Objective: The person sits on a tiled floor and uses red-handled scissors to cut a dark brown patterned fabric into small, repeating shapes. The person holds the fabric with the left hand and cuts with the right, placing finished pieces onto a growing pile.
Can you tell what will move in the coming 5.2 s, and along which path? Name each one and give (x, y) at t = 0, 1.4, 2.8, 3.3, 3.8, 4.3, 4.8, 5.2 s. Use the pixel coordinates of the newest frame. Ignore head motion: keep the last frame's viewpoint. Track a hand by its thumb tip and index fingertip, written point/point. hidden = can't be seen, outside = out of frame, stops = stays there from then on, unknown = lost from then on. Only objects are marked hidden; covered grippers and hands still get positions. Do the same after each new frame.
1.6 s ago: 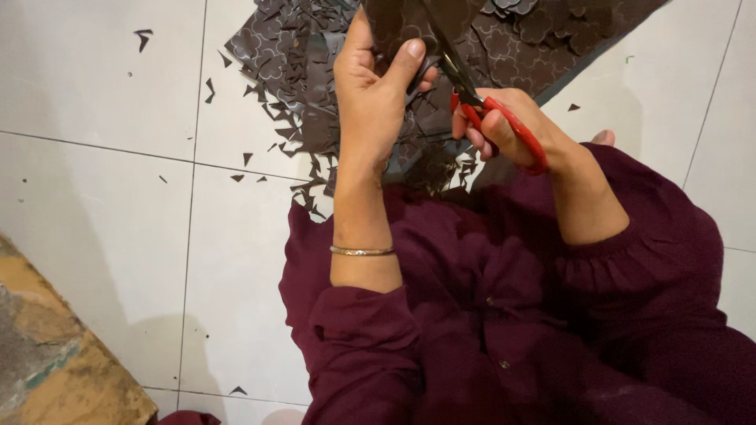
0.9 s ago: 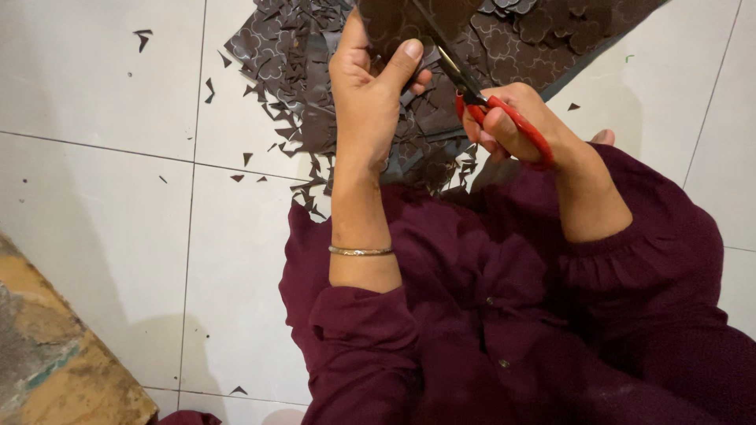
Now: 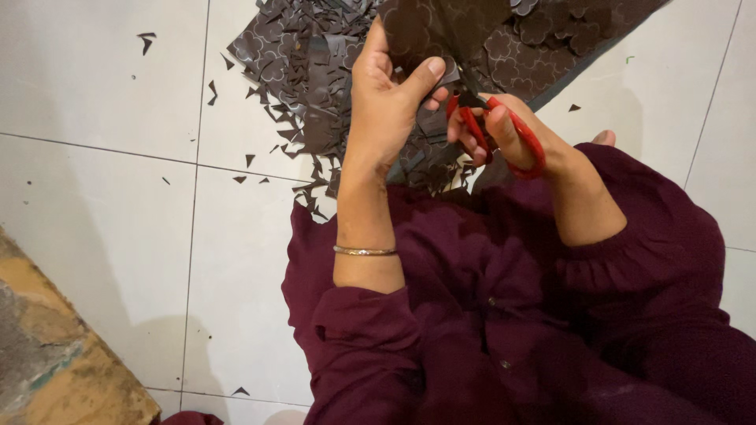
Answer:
red-handled scissors: (471, 96) (467, 102) (468, 119) (464, 107) (474, 89) (486, 73) (454, 101) (451, 99)
small brown fabric flower piece: hidden hidden (397, 66) (408, 55) (419, 53) (374, 38) (371, 39) (396, 49)
brown fabric sheet with flower outlines: (461, 26) (466, 42) (429, 122) stops
left hand: (440, 56)/(427, 14) (437, 88)/(437, 43) (404, 103)/(402, 39) (420, 69)/(414, 28) (426, 66)/(423, 22) (385, 49)/(374, 40) (393, 48)/(369, 33) (423, 55)/(403, 44)
right hand: (508, 113)/(460, 143) (513, 122)/(462, 149) (508, 138)/(450, 170) (509, 116)/(442, 161) (534, 90)/(465, 148) (478, 93)/(472, 112) (459, 135)/(432, 118) (459, 131)/(424, 118)

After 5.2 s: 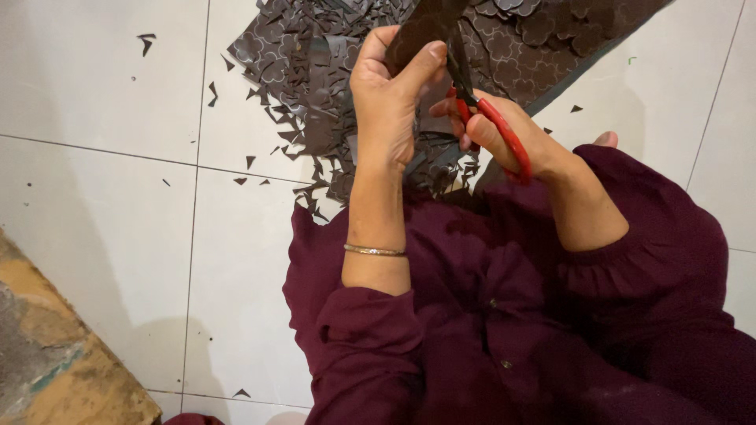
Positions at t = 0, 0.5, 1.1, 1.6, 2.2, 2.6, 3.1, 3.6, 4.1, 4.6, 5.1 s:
red-handled scissors: (465, 93) (468, 92) (466, 100) (468, 100) (480, 100) (483, 102) (474, 110) (468, 113) stops
small brown fabric flower piece: (411, 41) (416, 40) (413, 48) (411, 50) (406, 47) (405, 47) (408, 53) (405, 58) (409, 63) (417, 69) (411, 70)
left hand: (438, 48)/(418, 37) (443, 50)/(426, 40) (439, 57)/(423, 42) (434, 60)/(421, 42) (428, 63)/(420, 46) (419, 66)/(418, 52) (421, 71)/(423, 66) (415, 68)/(420, 67) (418, 66)/(421, 58) (427, 74)/(430, 76) (423, 73)/(425, 74)
right hand: (474, 126)/(436, 113) (489, 121)/(436, 119) (496, 122)/(452, 136) (488, 121)/(460, 139) (499, 123)/(480, 140) (502, 121)/(486, 144) (507, 125)/(460, 155) (486, 128)/(457, 152) (487, 123)/(468, 157) (496, 124)/(456, 158) (472, 143)/(445, 138)

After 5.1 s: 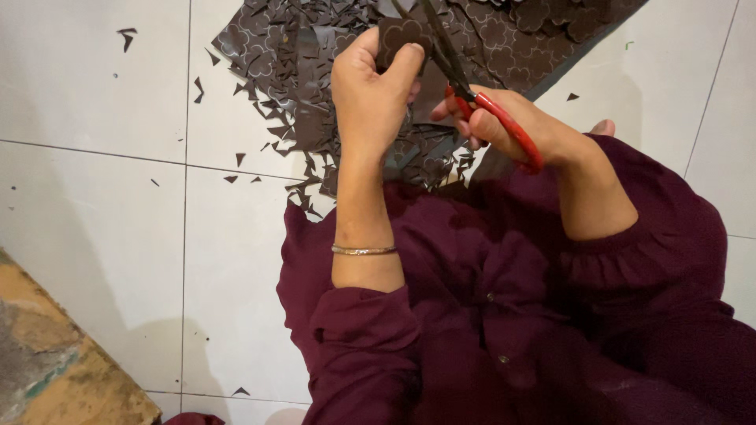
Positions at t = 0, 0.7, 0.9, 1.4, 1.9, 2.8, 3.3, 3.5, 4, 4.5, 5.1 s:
red-handled scissors: (462, 90) (462, 93) (460, 93) (459, 89) (472, 66) (450, 89) (459, 77) (459, 74) (440, 92) (440, 91) (444, 84)
small brown fabric flower piece: (403, 39) (406, 43) (405, 42) (405, 37) (392, 25) (393, 23) (387, 22) (380, 19) (376, 25) (380, 23) (405, 25)
left hand: (415, 42)/(418, 45) (414, 52)/(416, 62) (412, 50)/(415, 58) (414, 42)/(419, 40) (396, 30)/(401, 30) (398, 31)/(397, 26) (386, 30)/(387, 22) (380, 29)/(376, 20) (384, 35)/(372, 26) (389, 34)/(376, 26) (416, 37)/(400, 35)
right hand: (471, 121)/(441, 118) (485, 114)/(445, 129) (484, 107)/(448, 132) (485, 101)/(461, 140) (485, 80)/(438, 95) (481, 106)/(432, 133) (486, 94)/(437, 123) (470, 89)/(427, 106) (446, 115)/(417, 120) (447, 116)/(417, 117) (461, 109)/(415, 111)

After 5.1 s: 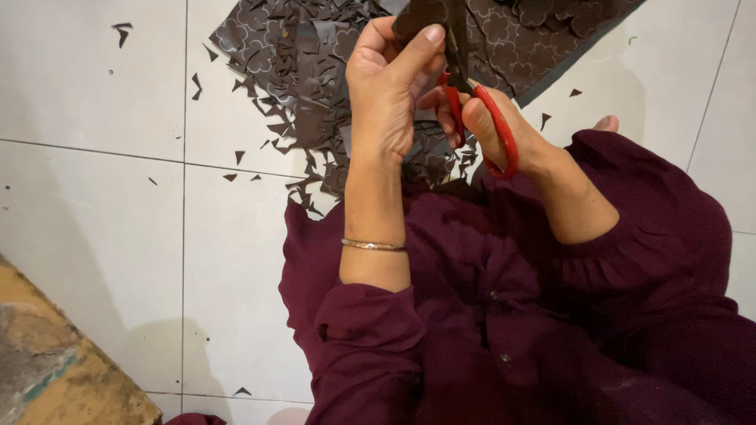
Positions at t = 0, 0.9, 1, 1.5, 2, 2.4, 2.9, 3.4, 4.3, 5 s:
red-handled scissors: (459, 81) (463, 81) (463, 82) (469, 83) (477, 88) (479, 90) (465, 101) (466, 98) (458, 88) (458, 90)
small brown fabric flower piece: (421, 19) (422, 22) (423, 23) (415, 28) (411, 31) (406, 31) (402, 43) (397, 44) (394, 35) (412, 40)
left hand: (432, 32)/(414, 29) (432, 34)/(417, 24) (434, 35)/(418, 27) (426, 40)/(414, 29) (419, 46)/(412, 35) (413, 47)/(411, 35) (406, 57)/(408, 51) (399, 56)/(400, 51) (399, 48)/(391, 37) (410, 57)/(412, 47)
right hand: (479, 108)/(427, 109) (507, 101)/(439, 125) (505, 105)/(439, 122) (519, 105)/(458, 133) (528, 112)/(479, 136) (520, 105)/(480, 138) (495, 111)/(466, 146) (487, 110)/(466, 145) (459, 122)/(436, 106) (463, 109)/(442, 118)

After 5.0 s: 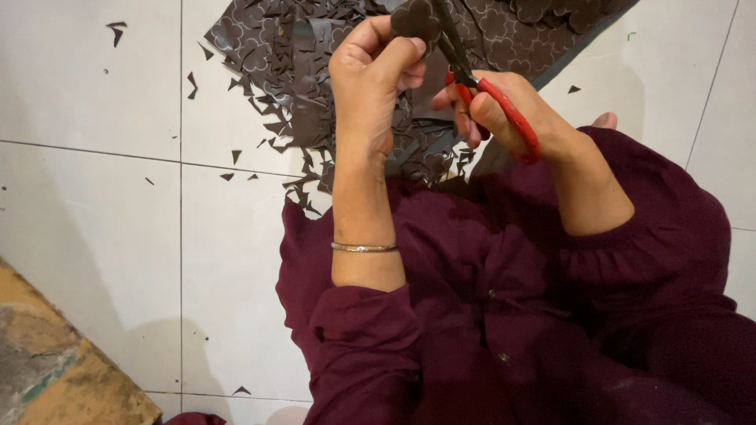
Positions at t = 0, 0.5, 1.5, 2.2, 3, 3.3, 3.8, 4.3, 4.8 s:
red-handled scissors: (464, 77) (465, 79) (464, 81) (478, 45) (506, 13) (517, 9) (496, 35) (591, 17) (563, 10)
small brown fabric flower piece: (416, 21) (417, 25) (412, 27) (405, 11) (446, 34) (460, 48) (464, 84) hidden hidden
brown fabric sheet with flower outlines: (433, 87) (433, 87) (433, 87) (433, 87) (433, 87) (433, 87) (433, 87) (433, 87) (454, 83)
left hand: (413, 40)/(415, 30) (414, 45)/(418, 34) (409, 41)/(416, 36) (392, 17)/(396, 7) (423, 28)/(428, 23) (434, 41)/(432, 33) (418, 40)/(420, 46) (432, 99)/(395, 61) (412, 85)/(405, 74)
right hand: (470, 95)/(446, 107) (489, 101)/(440, 113) (499, 93)/(463, 137) (483, 60)/(444, 81) (478, 40)/(470, 49) (481, 49)/(483, 51) (483, 88)/(488, 95) outside (526, 0)/(513, 17)

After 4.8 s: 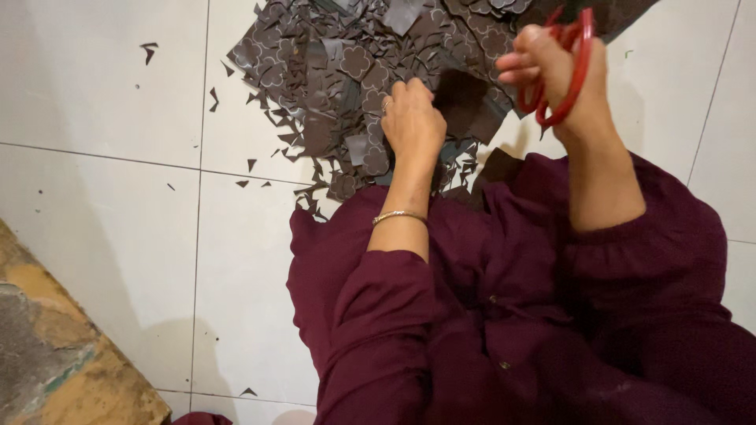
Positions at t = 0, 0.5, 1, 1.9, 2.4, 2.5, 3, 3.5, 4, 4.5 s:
red-handled scissors: (565, 41) (527, 31) (578, 70) (565, 74) (499, 84) (496, 79) (504, 113) (588, 117) (548, 98) (498, 226)
brown fabric sheet with flower outlines: (465, 104) (471, 33) (598, 187) (649, 372) (538, 318) (528, 283) (506, 228) outside outside hidden
left hand: (427, 102)/(421, 93) (465, 84)/(466, 74) (299, 199)/(292, 190) (247, 382)/(266, 326) (278, 377)/(282, 327) (272, 344)/(274, 298) (303, 240)/(305, 251) (439, 226)/(434, 185) (445, 194)/(443, 184) (430, 202)/(400, 172)
right hand: (531, 33)/(520, 45) (494, 62)/(506, 60) (534, 111)/(535, 104) (503, 123)/(504, 114) (458, 140)/(458, 123) (454, 127)/(478, 128) (475, 143)/(478, 138) (554, 182)/(531, 169) (516, 154)/(508, 134) (507, 272)/(479, 241)

